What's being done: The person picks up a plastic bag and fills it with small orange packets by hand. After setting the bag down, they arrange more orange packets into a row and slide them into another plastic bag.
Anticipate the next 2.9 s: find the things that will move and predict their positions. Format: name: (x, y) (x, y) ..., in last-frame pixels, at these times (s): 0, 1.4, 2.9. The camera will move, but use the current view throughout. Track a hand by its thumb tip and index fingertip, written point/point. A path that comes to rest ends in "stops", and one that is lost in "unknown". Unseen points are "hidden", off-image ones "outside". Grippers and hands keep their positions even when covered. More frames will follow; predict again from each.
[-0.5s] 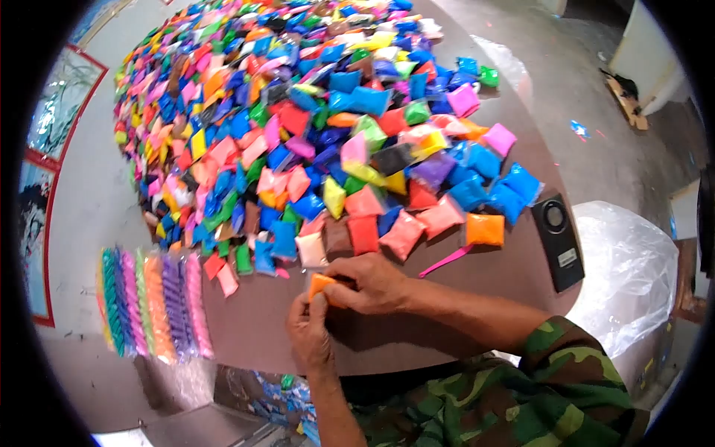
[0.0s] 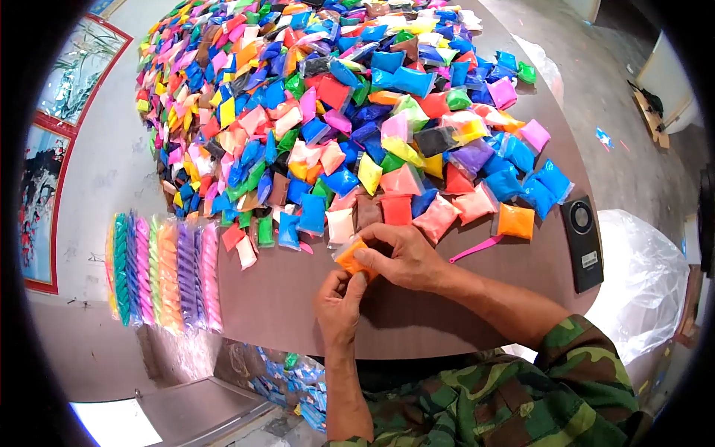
small orange clay packet: (355, 259) (361, 276) (347, 257)
right hand: (360, 255)/(360, 243) (357, 266)/(363, 261) (358, 268)/(357, 252)

